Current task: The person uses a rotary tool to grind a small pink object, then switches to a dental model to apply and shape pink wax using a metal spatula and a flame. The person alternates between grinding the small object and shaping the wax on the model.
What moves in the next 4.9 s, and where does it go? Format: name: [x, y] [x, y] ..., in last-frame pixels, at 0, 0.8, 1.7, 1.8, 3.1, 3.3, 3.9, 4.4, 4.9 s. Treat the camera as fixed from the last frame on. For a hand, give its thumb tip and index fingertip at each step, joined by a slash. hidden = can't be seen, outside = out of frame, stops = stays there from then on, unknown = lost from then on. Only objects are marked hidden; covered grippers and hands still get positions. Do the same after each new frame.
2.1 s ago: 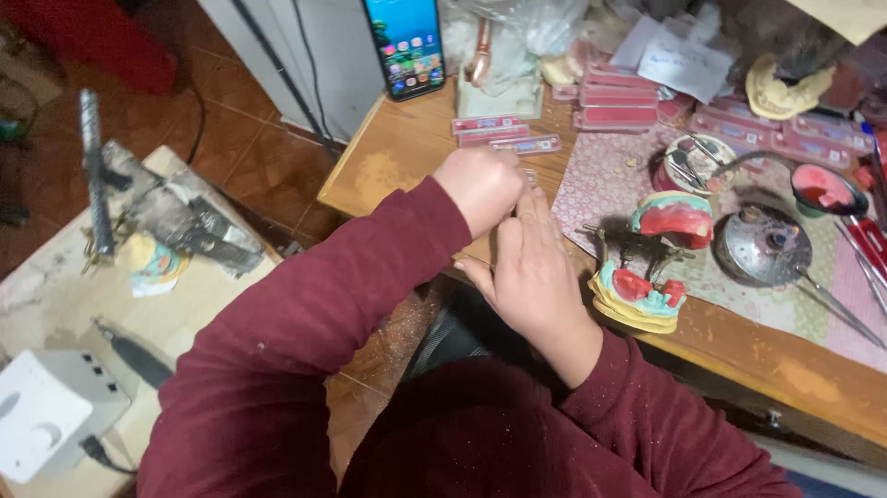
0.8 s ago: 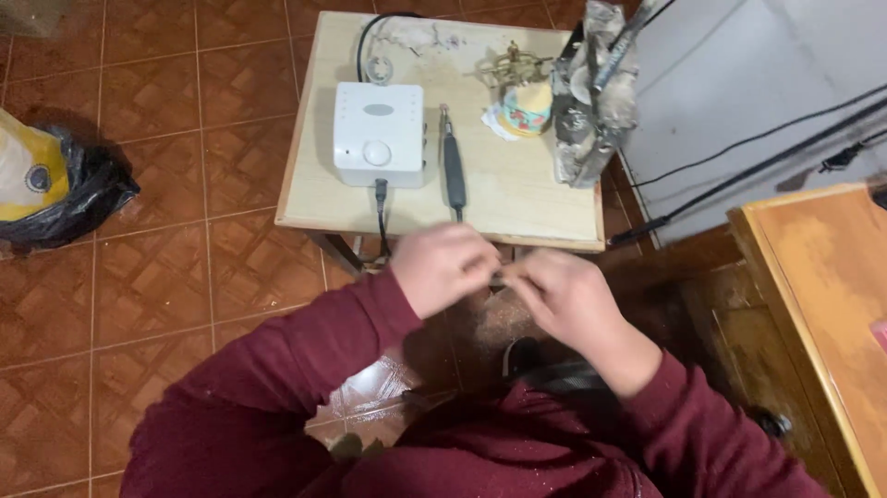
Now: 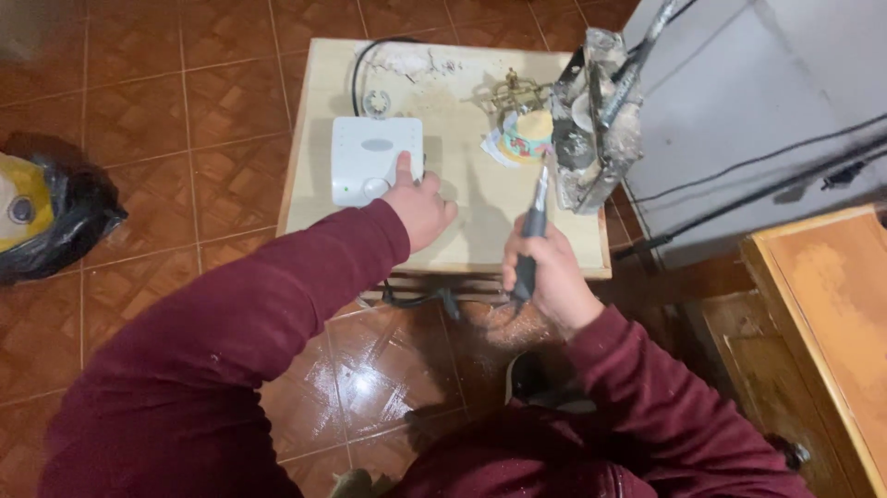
rotary grinder handpiece: [532, 238] [619, 376] [620, 361] [620, 364] [602, 367] stops
small denture tooth: hidden hidden [584, 349] [585, 352] [593, 367] stops
left hand: [435, 218]/[433, 209] [582, 362]/[583, 354] [577, 352]/[581, 341] [578, 355]/[581, 343] [585, 369]/[582, 361] stops
right hand: [515, 237]/[518, 235] [584, 358]/[579, 367] [597, 366]/[596, 333] [595, 371]/[597, 351] [571, 377]/[594, 370] [570, 375]/[594, 366] [572, 369]/[598, 364] [572, 366]/[587, 365] [574, 371]/[586, 370]

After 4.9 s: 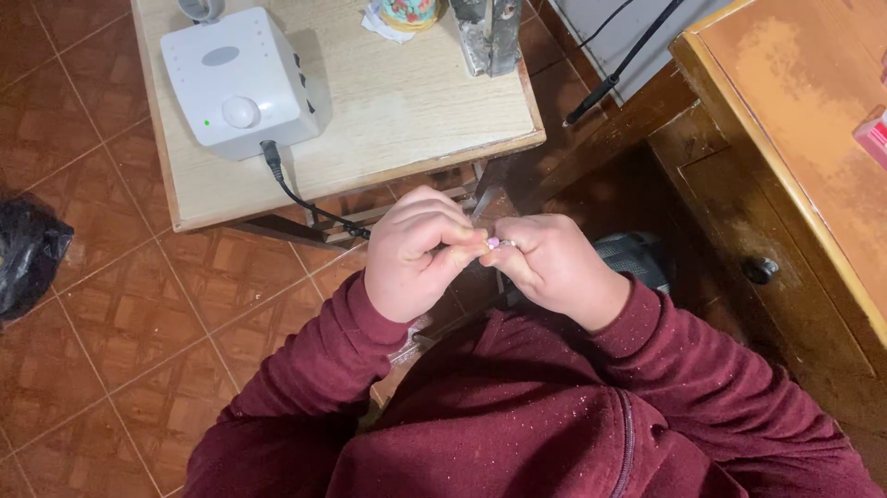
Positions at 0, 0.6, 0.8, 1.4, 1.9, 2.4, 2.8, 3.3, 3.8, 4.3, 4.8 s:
small denture tooth: [485, 243] [483, 253] [483, 254] [480, 256] [480, 251] [485, 254] stops
left hand: [481, 246]/[474, 240] [484, 264]/[471, 253] [484, 264]/[471, 253] [481, 255]/[470, 246] [479, 253]/[468, 248] [486, 258]/[475, 252] [486, 256]/[472, 250] [480, 256]/[472, 250] [485, 272]/[469, 258] [486, 260]/[473, 256] [490, 261]/[476, 255]
right hand: [481, 257]/[499, 254] [481, 266]/[495, 266] [480, 268]/[498, 264] [477, 266]/[513, 257] [477, 268]/[512, 253] [483, 266]/[497, 268] [481, 268]/[503, 263] [479, 269]/[514, 261] [482, 277]/[502, 267] [484, 267]/[500, 267] [487, 265]/[495, 270]

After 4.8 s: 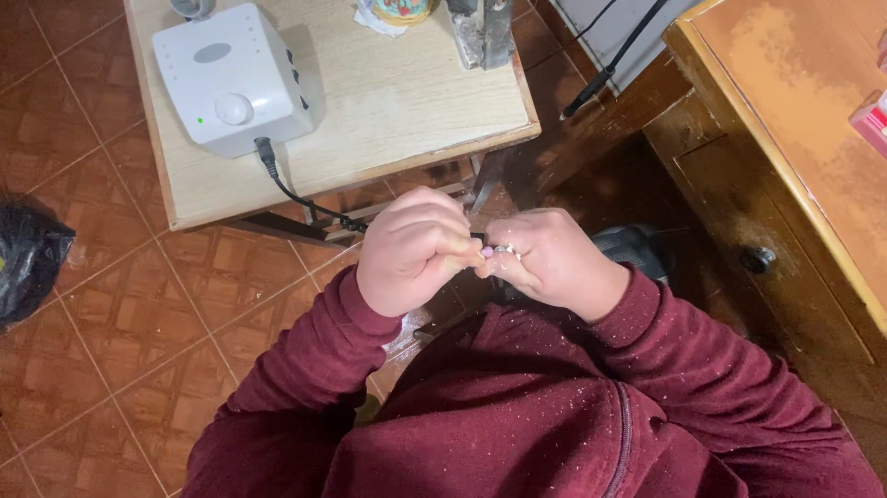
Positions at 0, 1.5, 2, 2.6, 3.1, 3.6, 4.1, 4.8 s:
rotary grinder handpiece: [507, 249] [543, 178] [566, 224] [437, 117] [327, 81] [530, 195] hidden hidden
left hand: [483, 256]/[469, 250] [433, 201]/[420, 207] [312, 136]/[314, 132] [462, 186]/[461, 184] [360, 133]/[351, 129] [708, 394]/[710, 387] outside outside
right hand: [481, 260]/[489, 265] [512, 203]/[534, 175] [513, 193]/[544, 169] [513, 163]/[546, 63] [556, 227]/[559, 181] [767, 441]/[818, 430] outside outside

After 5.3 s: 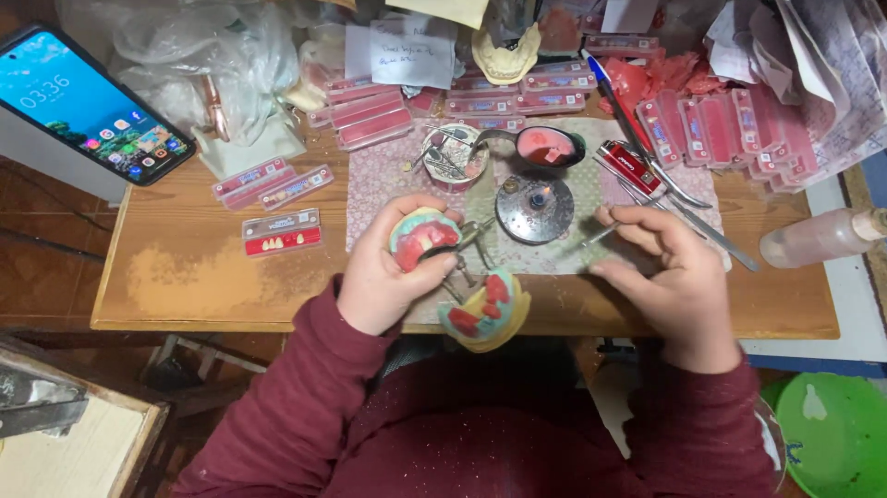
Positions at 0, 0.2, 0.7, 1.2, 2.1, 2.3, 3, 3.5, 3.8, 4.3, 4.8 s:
dental model on hinged articulator: [459, 278] [475, 282] [482, 286] [485, 289] [473, 290] [472, 291] [472, 289] [475, 289] [464, 284] [452, 279] [449, 277]
metal wax spatula: [604, 232] [646, 243] [624, 217] [634, 193] [522, 313] [523, 316] [520, 319] [671, 221] [653, 205] [621, 228] [614, 227]
left hand: [453, 265]/[441, 210] [467, 267]/[453, 213] [470, 276]/[454, 217] [476, 280]/[460, 221] [468, 283]/[453, 225] [467, 282]/[452, 224] [467, 282]/[452, 223] [463, 272]/[454, 224] [452, 259]/[454, 212] [446, 257]/[463, 207] [443, 255]/[458, 207]
right hand: [598, 267]/[610, 221] [617, 230]/[616, 224] [658, 207]/[621, 205] [654, 179]/[621, 175] [523, 311]/[504, 290] [518, 320]/[501, 296] [515, 321]/[505, 298] [667, 208]/[637, 207] [658, 201]/[639, 196] [641, 232]/[639, 225] [591, 263]/[584, 251]

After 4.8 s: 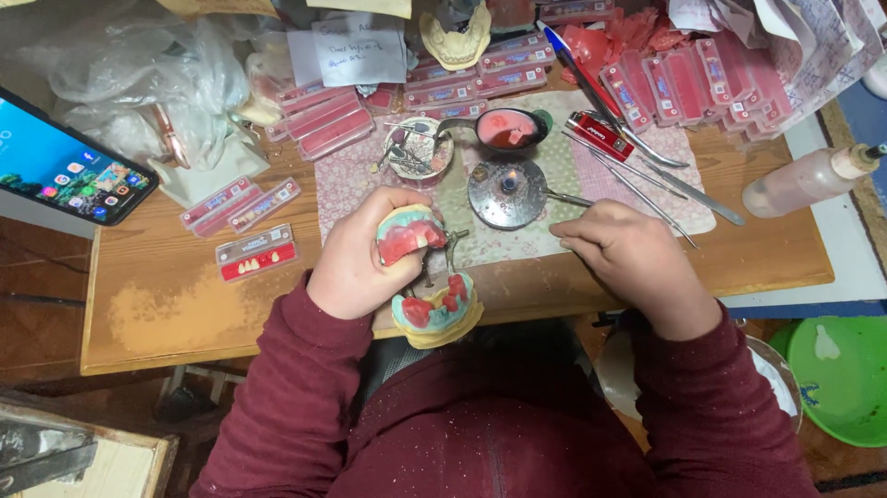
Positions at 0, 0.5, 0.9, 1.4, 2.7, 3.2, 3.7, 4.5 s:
dental model on hinged articulator: [427, 275] [426, 277] [426, 275] [421, 282] [421, 312] [420, 311] [425, 308] [428, 311]
left hand: [414, 255]/[421, 204] [415, 255]/[421, 208] [415, 254]/[421, 207] [415, 261]/[418, 211] [430, 291]/[429, 247] [432, 293]/[429, 249] [438, 290]/[435, 243] [441, 293]/[437, 245]
right hand: [567, 241]/[559, 230] [562, 236]/[565, 233] [586, 225]/[579, 225] [550, 241]/[543, 233] [435, 309]/[447, 313] [436, 308]/[437, 306] [447, 309]/[441, 303] [445, 309]/[444, 304]

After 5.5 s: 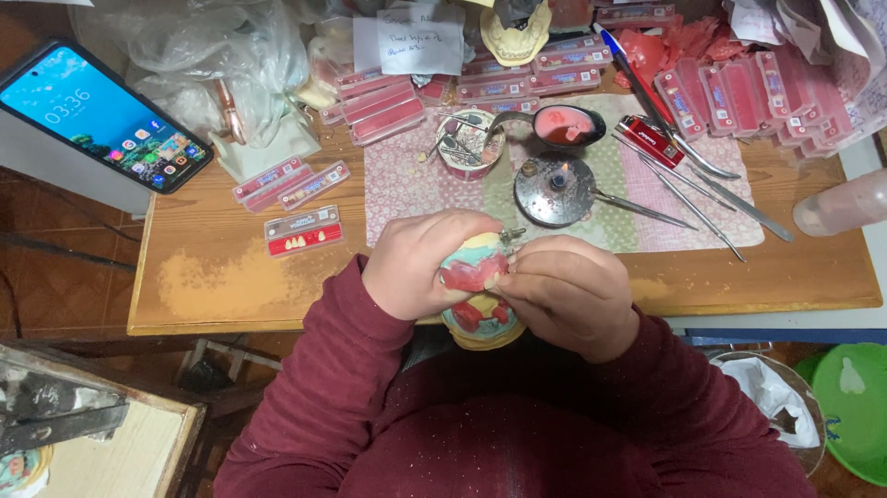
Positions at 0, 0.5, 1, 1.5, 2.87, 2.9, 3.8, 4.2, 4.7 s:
right hand: [500, 292]/[502, 280] [500, 293]/[502, 280] [499, 295]/[504, 283] [495, 294]/[502, 284] [503, 292]/[509, 277] [502, 292]/[508, 277] [512, 286]/[508, 267] [500, 302]/[500, 263] [498, 279]/[513, 269]

